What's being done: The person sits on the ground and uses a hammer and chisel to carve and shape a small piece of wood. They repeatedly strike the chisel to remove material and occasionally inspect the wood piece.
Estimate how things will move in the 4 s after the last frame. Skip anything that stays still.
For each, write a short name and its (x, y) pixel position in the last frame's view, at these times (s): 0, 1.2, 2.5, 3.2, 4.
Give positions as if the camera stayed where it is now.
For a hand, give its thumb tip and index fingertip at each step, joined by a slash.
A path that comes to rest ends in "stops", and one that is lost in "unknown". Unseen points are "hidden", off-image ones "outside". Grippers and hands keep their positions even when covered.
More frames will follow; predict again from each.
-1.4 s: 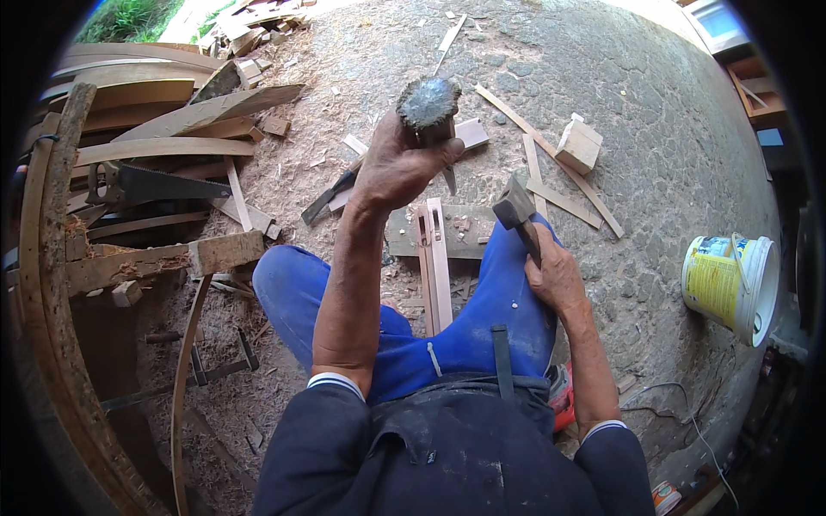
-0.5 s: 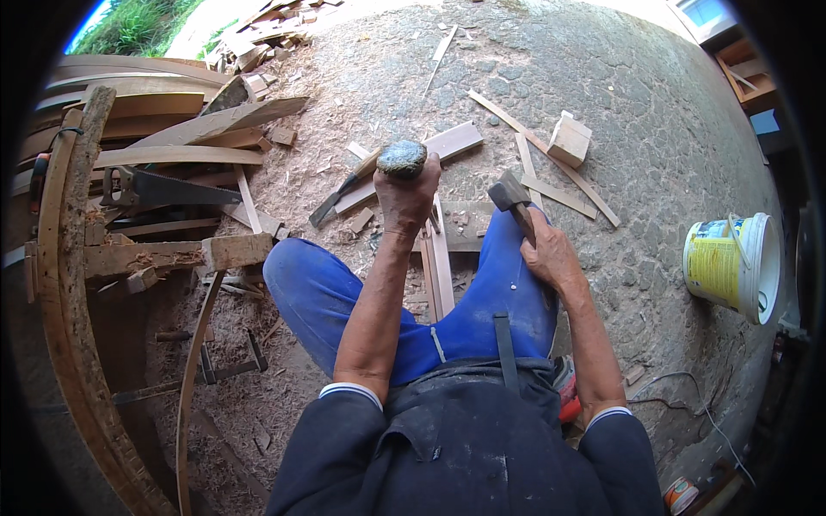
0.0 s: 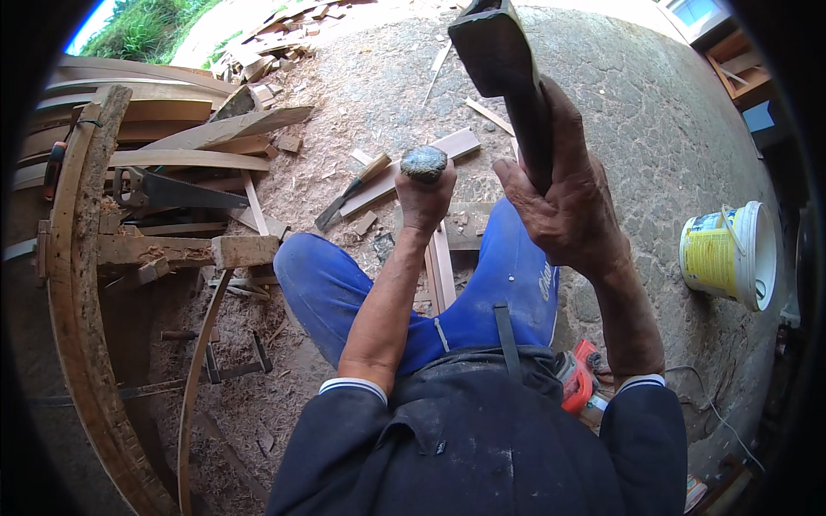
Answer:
long chisel with mushroomed wooden handle: (423, 165) (439, 198) (396, 160) (412, 134) (427, 154)
hatchet with dark wooden handle: (519, 97) hidden (516, 227) (479, 173) (449, 118)
left hand: (449, 166)/(443, 168) (467, 202)/(452, 197) (426, 148)/(418, 159) (439, 134)/(436, 140) (437, 122)/(431, 125)

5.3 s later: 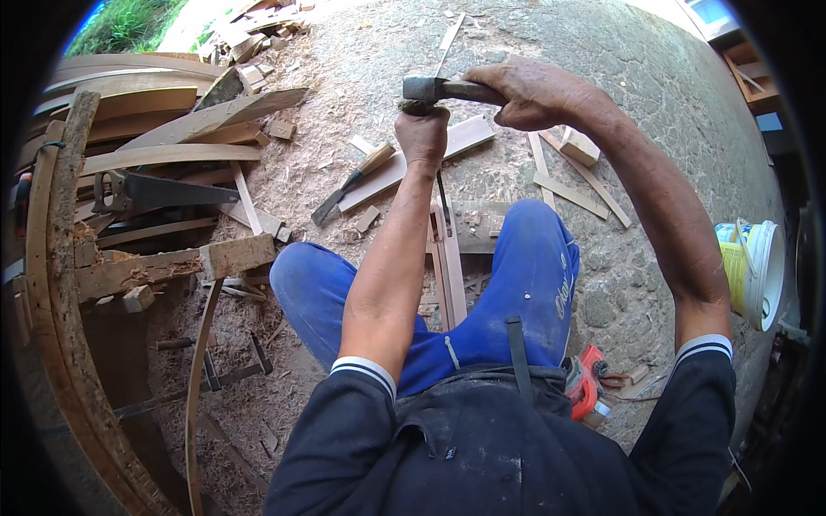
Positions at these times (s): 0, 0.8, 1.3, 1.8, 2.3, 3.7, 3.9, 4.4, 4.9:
long chisel with mushroomed wooden handle: (417, 110) (418, 109) (418, 114) (420, 108) (421, 122) (431, 130) (417, 109) (358, 160) (418, 179)
hatchet with dark wooden handle: (454, 90) (484, 26) (453, 98) (605, 35) (488, 53) (533, 204) (530, 199) (526, 192) (529, 192)
left hand: (439, 109)/(440, 115) (436, 110)/(438, 115) (440, 113)/(436, 117) (436, 114)/(436, 119) (440, 121)/(438, 123) (440, 118)/(442, 127) (439, 115)/(440, 124) (438, 155)/(406, 151) (452, 172)/(446, 179)
right hand: (511, 104)/(477, 84) (498, 65)/(484, 25) (504, 118)/(476, 106) outside (513, 83)/(495, 54) (538, 230)/(547, 195) (537, 228)/(544, 193) (534, 222)/(540, 188) (534, 218)/(541, 186)

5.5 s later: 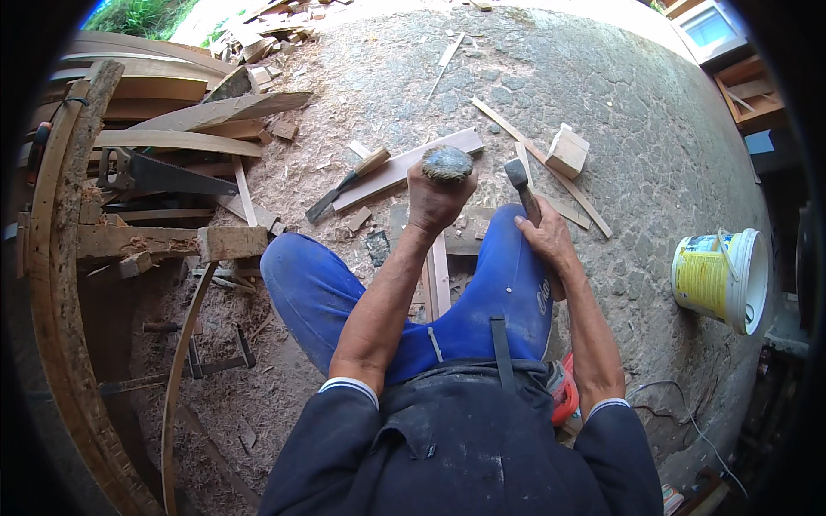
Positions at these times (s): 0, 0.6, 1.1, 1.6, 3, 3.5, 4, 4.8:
long chisel with mushroomed wooden handle: (447, 168) (426, 203) (442, 198) (431, 229) (443, 141) (426, 175) (419, 122) (413, 112)
hatchet with dark wooden handle: (525, 193) (465, 210) (467, 202) (439, 185) (548, 239) (455, 153) (447, 58) (468, 39)
left hand: (475, 172)/(467, 175) (467, 194)/(460, 177) (469, 203)/(461, 193) (468, 233)/(464, 207) (474, 142)/(461, 146) (452, 158)/(443, 148) (439, 126)/(438, 130) (430, 116)/(426, 118)
right hand: (518, 221)/(529, 197) (490, 252)/(481, 186) (521, 256)/(528, 214) (433, 235)/(440, 204) (516, 267)/(531, 242) (497, 186)/(483, 144) (454, 91)/(453, 61) (458, 55)/(463, 37)

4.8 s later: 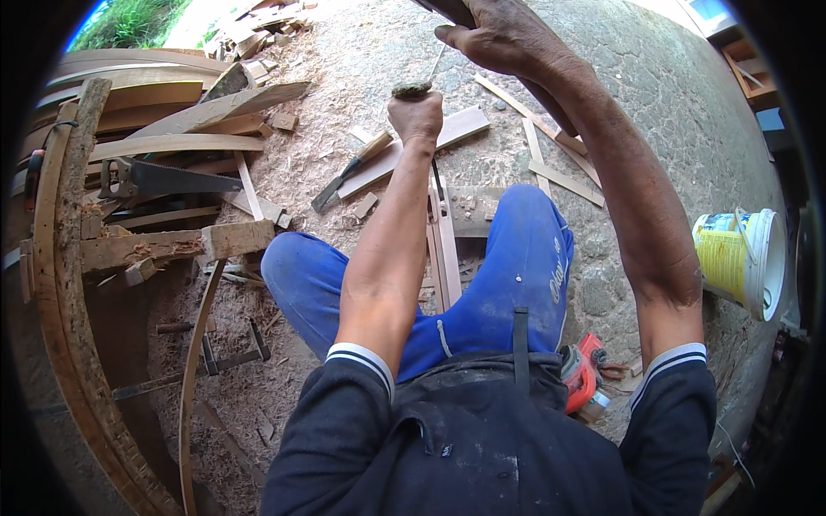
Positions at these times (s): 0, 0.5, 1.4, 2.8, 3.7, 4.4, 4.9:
long chisel with mushroomed wooden handle: (412, 93) (413, 104) (427, 136) (404, 127) (421, 100) (415, 86) (424, 98)
hatchet with dark wooden handle: (456, 10) (435, 63) (521, 141) (521, 179) (444, 79) (499, 87) (471, 80)
left hand: (430, 95)/(426, 98) (433, 106)/(432, 109) (440, 104)/(436, 110) (437, 117)/(433, 130) (445, 103)/(445, 105) (446, 88)/(443, 91) (445, 103)/(446, 106)
right hand: (446, 28)/(451, 9) (474, 84)/(461, 65) (521, 173)/(527, 141) (523, 210)/(528, 176) (482, 92)/(468, 75) (505, 128)/(502, 87) (486, 118)/(474, 68)

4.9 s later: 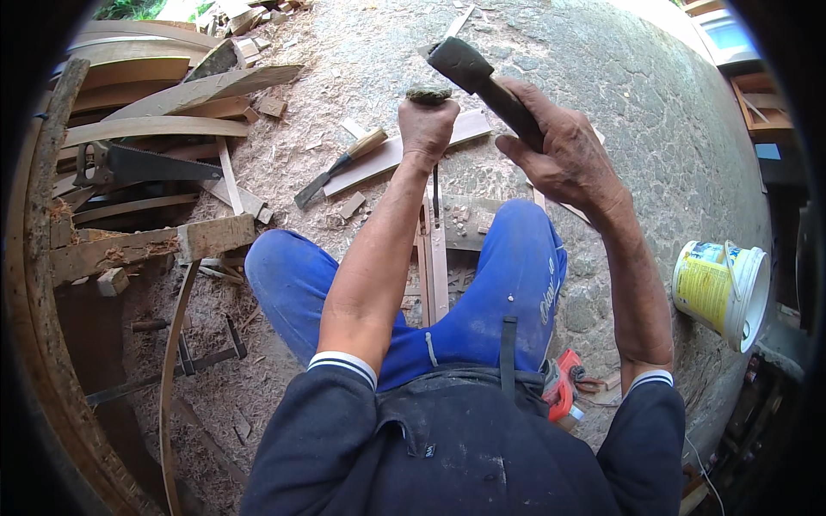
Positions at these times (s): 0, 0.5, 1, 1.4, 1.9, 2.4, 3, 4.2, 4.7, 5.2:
long chisel with mushroomed wooden handle: (429, 98) (431, 98) (432, 143) (420, 131) (419, 92) (430, 90) (431, 222) (447, 161) (427, 201) (433, 188)
hatchet with dark wooden handle: (493, 94) (478, 38) (516, 113) (523, 107) (553, 74) (491, 43) (564, 190) (536, 207) (466, 209) (480, 228)
left hand: (451, 107)/(451, 109) (447, 110)/(447, 110) (457, 118)/(448, 118) (459, 115)/(453, 121) (434, 99)/(431, 100) (448, 109)/(444, 114) (464, 200)/(453, 202) (481, 165)/(464, 162) (473, 187)/(464, 174) (475, 192)/(460, 181)
right hand: (503, 138)/(499, 81) (502, 66)/(491, 42) (529, 153)/(520, 116) (513, 147)/(516, 100) (506, 2)/outside (510, 83)/(501, 46) (540, 221)/(544, 189) (512, 252)/(530, 194) (490, 253)/(491, 186) (514, 256)/(519, 204)

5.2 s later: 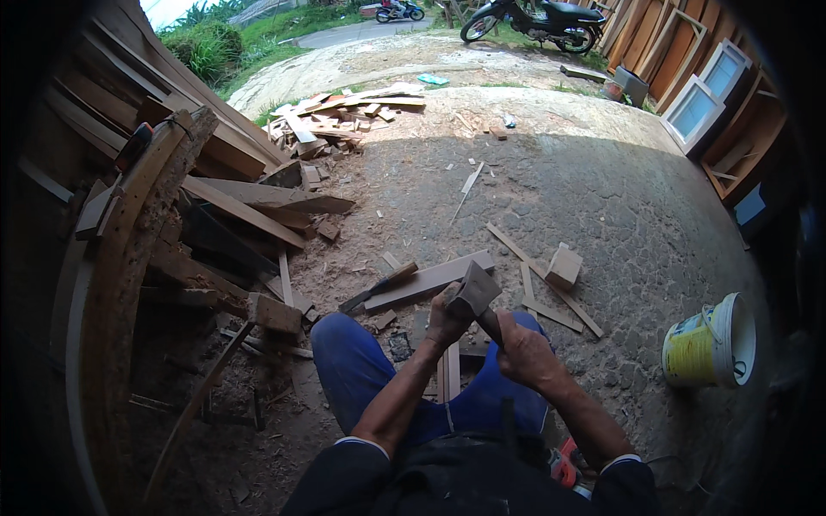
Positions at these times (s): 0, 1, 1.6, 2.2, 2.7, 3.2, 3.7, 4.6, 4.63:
long chisel with mushroomed wooden handle: (453, 302) (438, 253) (417, 257) (445, 282) (446, 237) (446, 235) stops
hatchet with dark wooden handle: (484, 313) (518, 339) (526, 340) (480, 262) (483, 220) (522, 204) (513, 222) (546, 221) (541, 217)
left hand: (481, 304)/(472, 297) (464, 245)/(457, 257) (440, 248)/(441, 261) (474, 265)/(469, 257) (462, 242)/(461, 246) (458, 238)/(457, 241) (464, 235)/(462, 240) (456, 238)/(455, 239) (455, 240)/(454, 240)
right hand: (507, 330)/(507, 296) (523, 365)/(529, 338) (525, 360)/(532, 333) (505, 290)/(496, 257) (493, 252)/(491, 222) (506, 212)/(510, 188) (503, 246)/(509, 218) (503, 172)/(506, 157) (500, 161)/(505, 150)

